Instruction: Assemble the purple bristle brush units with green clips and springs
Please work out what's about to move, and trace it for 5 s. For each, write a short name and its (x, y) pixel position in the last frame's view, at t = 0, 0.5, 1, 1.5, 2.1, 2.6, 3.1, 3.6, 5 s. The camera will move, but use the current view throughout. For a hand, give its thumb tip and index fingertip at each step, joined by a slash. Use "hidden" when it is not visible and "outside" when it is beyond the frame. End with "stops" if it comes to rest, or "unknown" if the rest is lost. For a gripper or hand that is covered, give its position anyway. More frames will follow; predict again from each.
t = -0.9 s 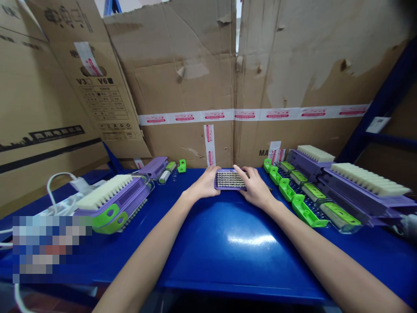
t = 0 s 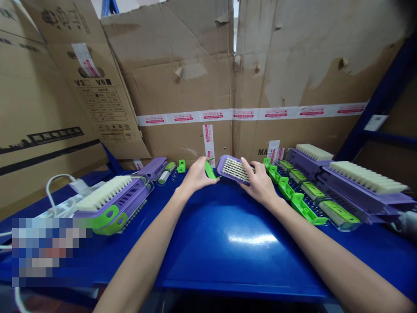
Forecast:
purple bristle brush: (235, 170) (234, 172) (233, 173) (239, 168) (239, 171) (237, 179) stops
green end clip: (210, 170) (206, 182) hidden hidden (206, 183) stops
metal coil spring: hidden hidden hidden hidden (208, 153) (224, 160) (224, 165) (225, 165) hidden
small green pusher plate: hidden hidden hidden hidden (225, 150) (242, 155) (244, 164) (246, 167) (249, 166)
left hand: (218, 180)/(213, 162) (212, 185)/(208, 168) (221, 185)/(222, 166) (220, 176)/(222, 172) (196, 159)/(199, 158) (213, 164)/(213, 165) (211, 163)/(213, 171) (212, 160)/(214, 168) (207, 162)/(202, 176)
right hand: (241, 180)/(240, 158) (243, 179)/(243, 157) (250, 177)/(231, 166) (252, 175)/(249, 153) (247, 180)/(249, 158) (238, 180)/(248, 159) (243, 171)/(243, 160) (243, 170)/(243, 163) (247, 167)/(246, 163)

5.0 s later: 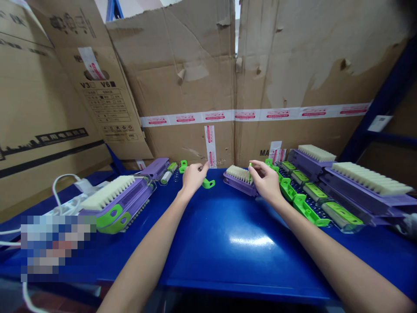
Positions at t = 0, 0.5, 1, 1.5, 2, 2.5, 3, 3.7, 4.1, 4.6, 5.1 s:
green end clip: (208, 183) (208, 183) (208, 183) (208, 183) (188, 174) (183, 176) (180, 176) stops
metal coil spring: hidden (219, 177) (219, 183) (211, 182) (211, 182) (211, 182) (211, 182) (191, 181) (183, 154) (175, 165) (175, 168)
left hand: (209, 163)/(204, 177) (222, 182)/(214, 184) (224, 190)/(215, 188) (206, 184)/(207, 183) (184, 176)/(187, 172) (176, 180)/(178, 177) (173, 177)/(176, 175) (190, 193)/(185, 194) (181, 168)/(176, 169) (174, 172)/(168, 173) (173, 173)/(168, 173)

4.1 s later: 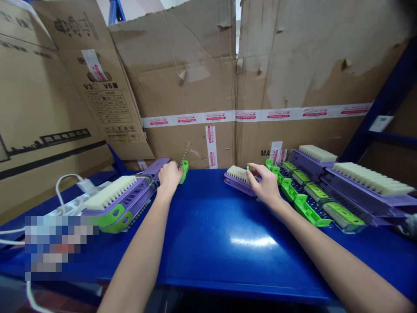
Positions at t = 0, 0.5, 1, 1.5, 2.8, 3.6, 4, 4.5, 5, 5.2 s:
metal coil spring: (184, 154) (177, 165) (176, 168) hidden hidden hidden hidden hidden hidden hidden
small green pusher plate: (248, 168) (248, 168) (248, 169) (248, 169) (241, 194) (224, 192) hidden hidden hidden hidden
left hand: (182, 168)/(177, 169) (175, 172)/(169, 173) (174, 172)/(169, 173) (174, 170)/(168, 172) (236, 193)/(232, 184) (222, 197)/(224, 192) (184, 167)/(181, 165) (169, 173)/(168, 172) stops
right hand: (248, 171)/(246, 166) (248, 172)/(245, 167) (247, 173)/(245, 167) (247, 173)/(245, 167) (243, 178)/(238, 176) (246, 176)/(240, 174) stops

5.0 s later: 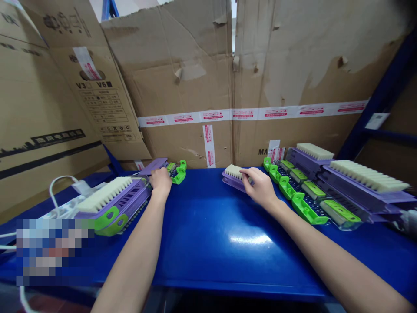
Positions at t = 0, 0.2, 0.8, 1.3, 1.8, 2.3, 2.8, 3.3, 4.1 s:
purple bristle brush: (237, 177) (237, 177) (237, 177) (237, 177) (237, 177) (237, 177) (231, 183) (226, 182) (212, 178)
left hand: (164, 175)/(164, 174) (164, 175)/(165, 174) (185, 173)/(180, 173) (181, 175)/(179, 177) (188, 170)/(184, 170) (221, 181)/(218, 170) (234, 188)/(226, 175) (227, 188)/(217, 170) (205, 184)/(198, 166)
right hand: (244, 176)/(238, 174) (244, 176)/(238, 174) (244, 177)/(238, 174) (244, 176)/(238, 174) (242, 176)/(244, 170) (240, 184)/(244, 171) (240, 176)/(238, 172) (240, 177)/(240, 172) (239, 183)/(239, 175)

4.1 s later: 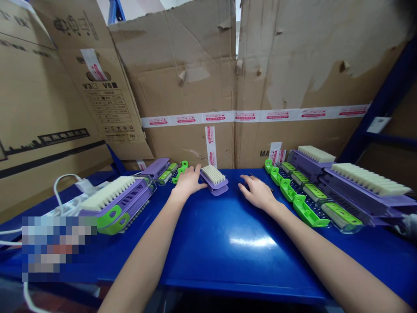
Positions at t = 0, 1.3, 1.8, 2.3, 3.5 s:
purple bristle brush: (214, 179) (206, 168) (158, 155) (158, 157) hidden
left hand: (206, 185)/(200, 167) (209, 168)/(195, 158) (165, 157)/(146, 148) (161, 161)/(144, 151) unknown

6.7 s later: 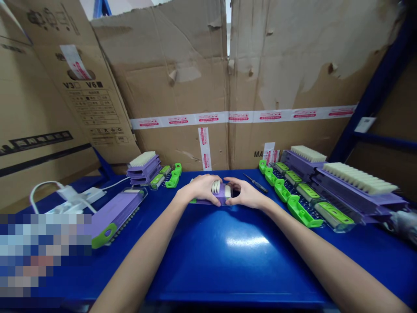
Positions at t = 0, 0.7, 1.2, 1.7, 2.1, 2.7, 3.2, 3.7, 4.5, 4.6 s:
purple bristle brush with green clip: (211, 191) (213, 186) (216, 188) (212, 183) (209, 181) (204, 180) stops
clear plastic cap: (229, 192) (233, 185) (236, 186) (240, 189) (240, 183) (234, 181) (234, 181) (234, 181) hidden hidden
thin black pry tool: (257, 183) (257, 183) (257, 183) (254, 181) (252, 180) (249, 178) (247, 172) (233, 177) (229, 177) (227, 177)
left hand: (221, 205)/(223, 183) (228, 195)/(228, 177) (234, 194)/(229, 177) (226, 189)/(221, 172) (221, 188)/(216, 170) (221, 191)/(214, 170) (221, 185)/(211, 170) (218, 175)/(212, 171) (221, 177)/(221, 171) (221, 176)/(221, 171)
right hand: (226, 203)/(222, 179) (233, 175)/(234, 169) (237, 170)/(235, 178) (243, 169)/(240, 171) (238, 175)/(243, 166) (253, 181)/(250, 175) (253, 180)/(249, 172) (239, 181)/(233, 177) (235, 181)/(228, 180) (234, 183)/(228, 178)

